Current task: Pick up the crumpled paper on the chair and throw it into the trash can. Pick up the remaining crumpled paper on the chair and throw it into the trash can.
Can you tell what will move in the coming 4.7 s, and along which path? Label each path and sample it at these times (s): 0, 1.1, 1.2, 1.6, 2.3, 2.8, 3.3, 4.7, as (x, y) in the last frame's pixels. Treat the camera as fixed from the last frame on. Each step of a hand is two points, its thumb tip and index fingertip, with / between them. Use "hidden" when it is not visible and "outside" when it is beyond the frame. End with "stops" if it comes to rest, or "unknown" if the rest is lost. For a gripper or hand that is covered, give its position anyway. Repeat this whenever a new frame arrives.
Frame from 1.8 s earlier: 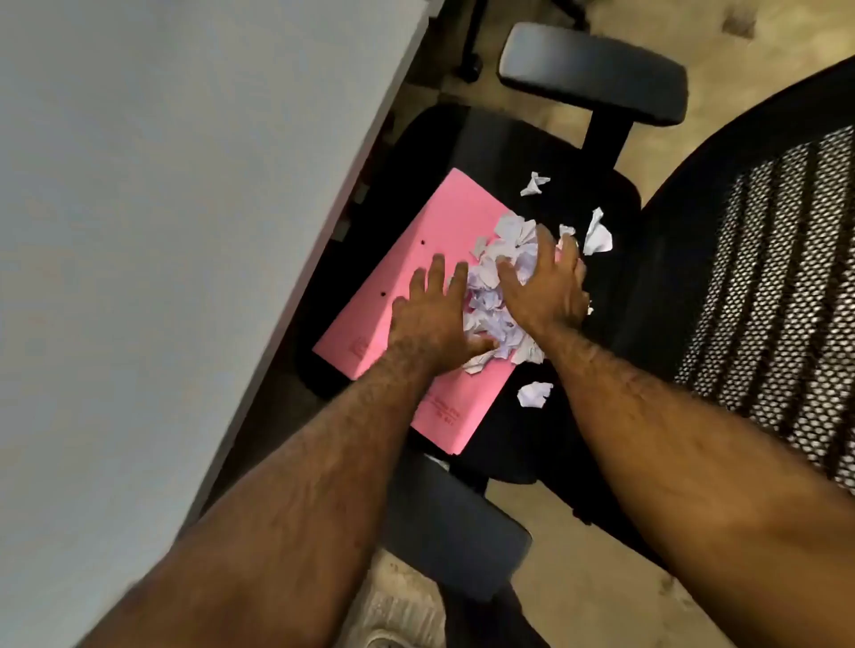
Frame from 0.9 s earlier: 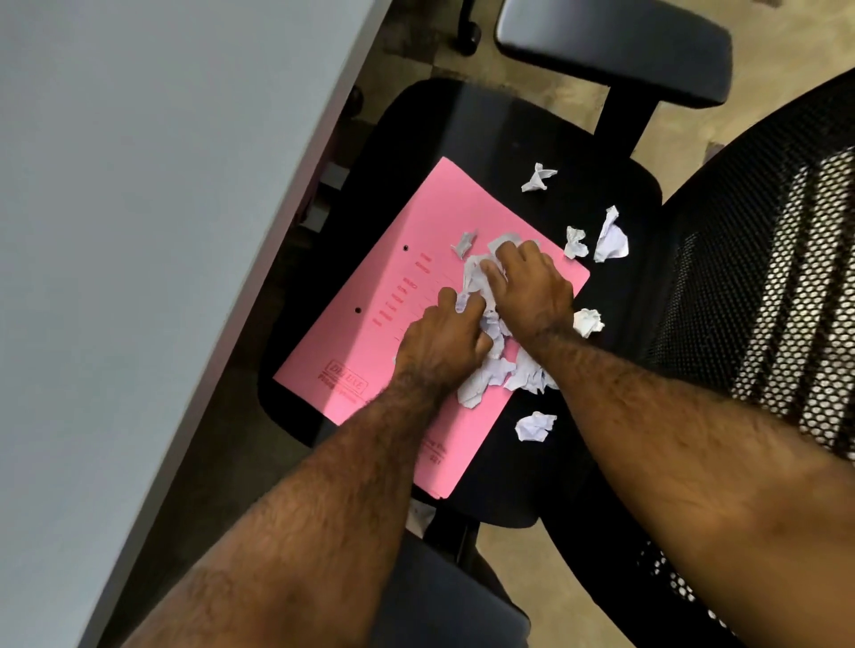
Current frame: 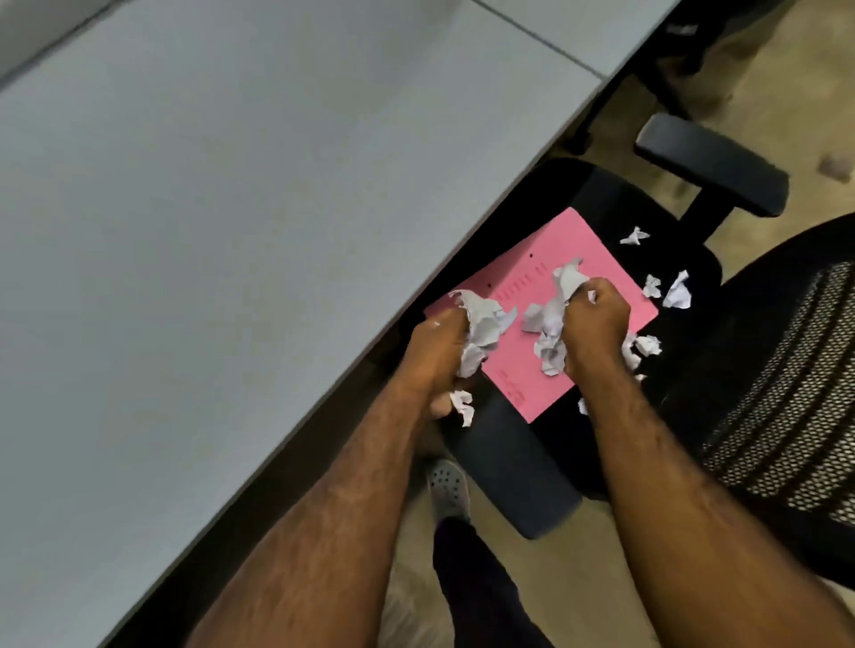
bunch of crumpled white paper: (481, 329) outside outside outside hidden hidden hidden hidden
bunch of crumpled white paper: (554, 318) outside outside outside hidden hidden hidden hidden
left hand: (485, 319)/(494, 328) outside outside outside outside outside outside (560, 384)/(574, 294)
right hand: (579, 297)/(567, 295) outside outside outside outside outside outside (614, 323)/(670, 336)

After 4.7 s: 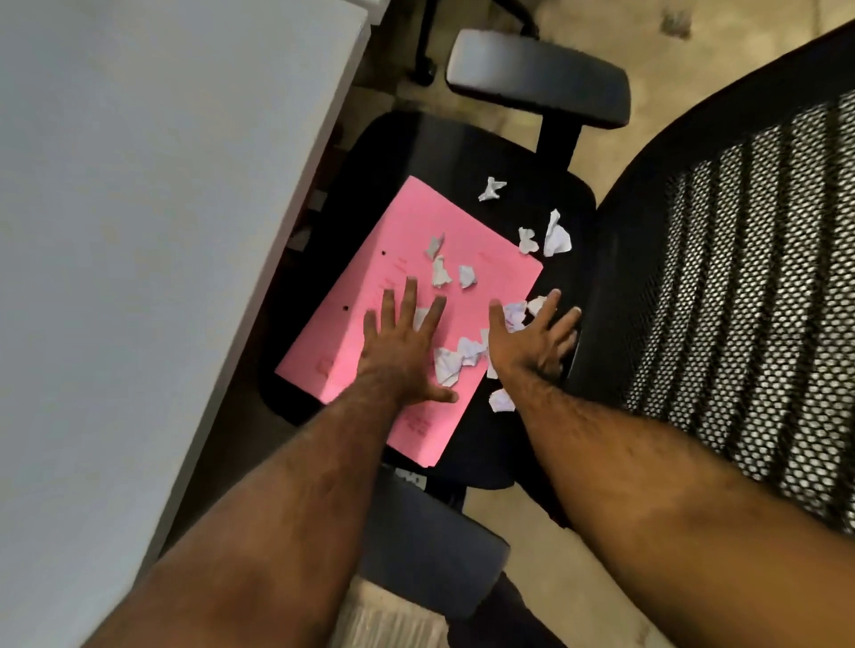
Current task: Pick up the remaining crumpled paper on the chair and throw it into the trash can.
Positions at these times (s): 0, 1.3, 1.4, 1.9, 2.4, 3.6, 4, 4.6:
bunch of crumpled white paper: (442, 274) hidden hidden (339, 380) outside outside hidden hidden
bunch of crumpled white paper: (494, 337) (487, 309) (494, 308) (448, 354) outside outside hidden hidden
left hand: (459, 397)/(440, 289) (442, 298)/(429, 314) (430, 294)/(420, 321) (335, 369)/(337, 421) outside outside outside outside
right hand: (496, 303)/(558, 293) (487, 308)/(499, 309) (495, 300)/(505, 307) (450, 332)/(460, 340) outside outside outside outside

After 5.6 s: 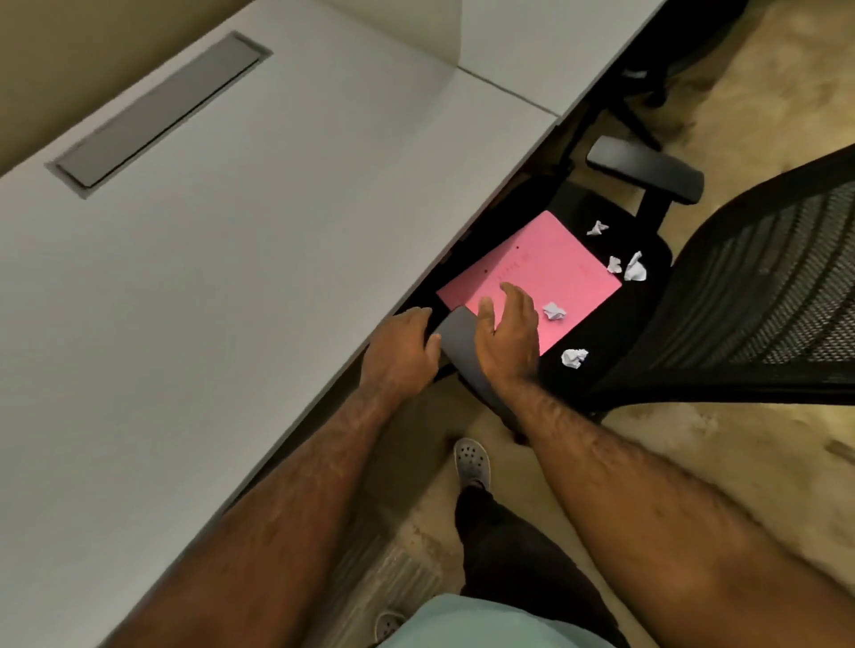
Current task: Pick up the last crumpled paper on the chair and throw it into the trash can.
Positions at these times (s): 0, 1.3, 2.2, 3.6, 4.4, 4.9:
crumpled white paper scrap: (574, 358) (613, 303) hidden hidden hidden hidden
crumpled white paper scraps: (631, 267) (631, 267) hidden hidden outside outside
left hand: (438, 333)/(426, 305) (548, 278)/(551, 277) (606, 212)/(594, 217) (245, 555)/(267, 593) outside outside
right hand: (485, 299)/(501, 284) (608, 301)/(613, 304) (619, 242)/(627, 252) (217, 562)/(259, 569) outside outside

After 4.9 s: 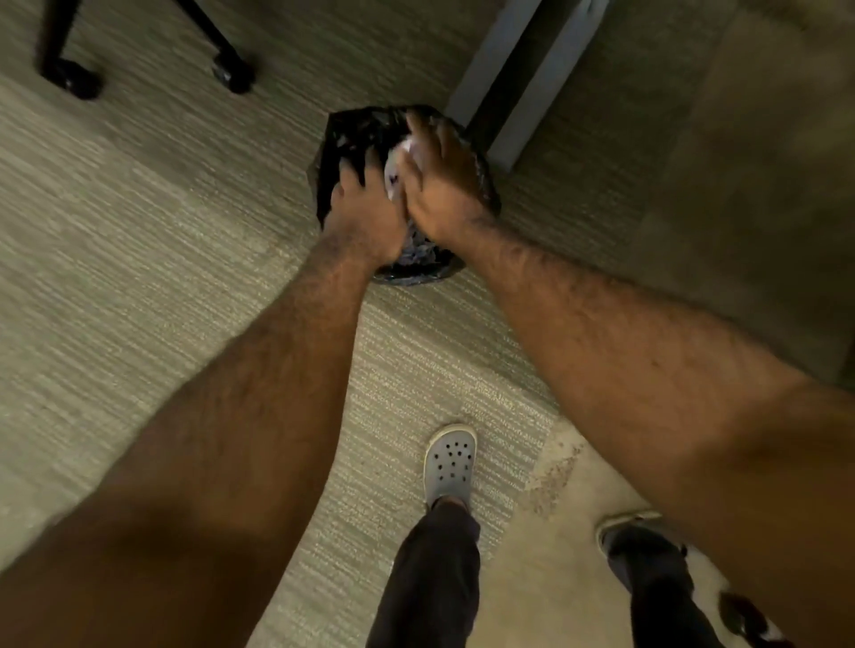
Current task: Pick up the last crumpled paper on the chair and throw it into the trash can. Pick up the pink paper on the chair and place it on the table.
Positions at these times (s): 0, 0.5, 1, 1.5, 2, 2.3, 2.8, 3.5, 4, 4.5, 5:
left hand: (399, 186)/(369, 156) (426, 220)/(405, 185) (804, 369)/(758, 303) unknown
right hand: (405, 155)/(418, 123) (447, 220)/(460, 191) outside/(803, 382) unknown

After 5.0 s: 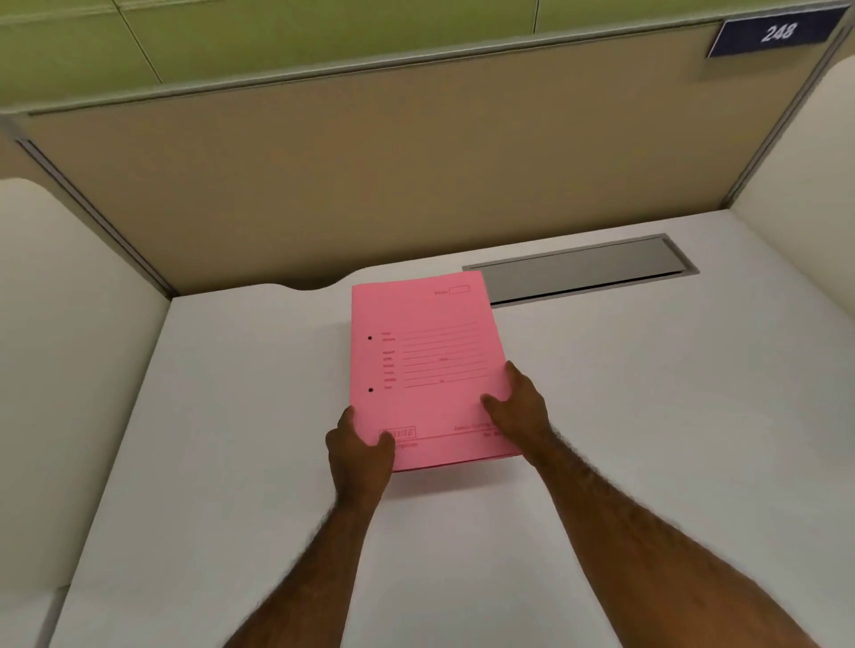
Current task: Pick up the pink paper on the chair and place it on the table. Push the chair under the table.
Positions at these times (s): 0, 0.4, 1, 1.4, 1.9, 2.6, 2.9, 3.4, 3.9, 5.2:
pink paper folder: (427, 367) (416, 335) (414, 324) (414, 332) stops
left hand: (388, 429)/(350, 409) (401, 379)/(363, 370) (395, 382)/(360, 362) (399, 421)/(367, 393) (414, 555)/(380, 509) outside outside unknown
right hand: (483, 393)/(510, 362) (460, 356)/(476, 330) (447, 359)/(470, 335) (447, 405)/(461, 377) (472, 548)/(498, 497) outside outside unknown

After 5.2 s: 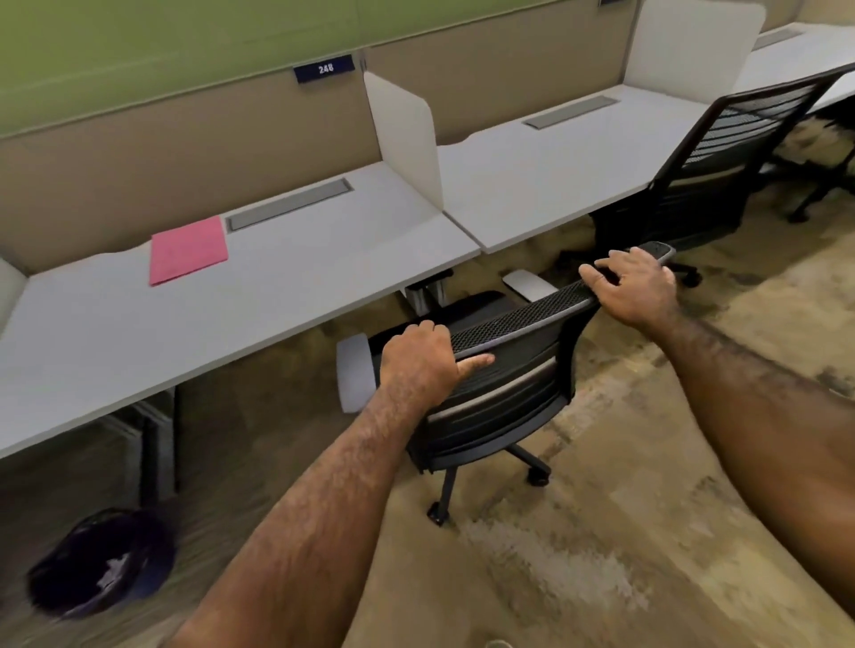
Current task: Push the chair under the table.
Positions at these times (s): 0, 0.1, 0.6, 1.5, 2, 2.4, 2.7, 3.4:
black mesh office chair: (488, 381) (486, 384) (470, 421) (367, 466) (321, 441) (288, 404) (274, 389) (267, 371)
left hand: (490, 353)/(435, 347) (481, 363)/(427, 355) (397, 429)/(354, 417) (138, 486)/(142, 442) (94, 413)/(77, 383) (88, 355)/(61, 339) (73, 334)/(39, 319) (42, 307)/(28, 302)
right hand: (583, 269)/(598, 268) (586, 271)/(603, 269) (582, 287)/(595, 310) (376, 361)/(433, 345) (292, 315)/(340, 283) (246, 273)/(282, 245) (229, 258)/(262, 236) (202, 246)/(235, 217)

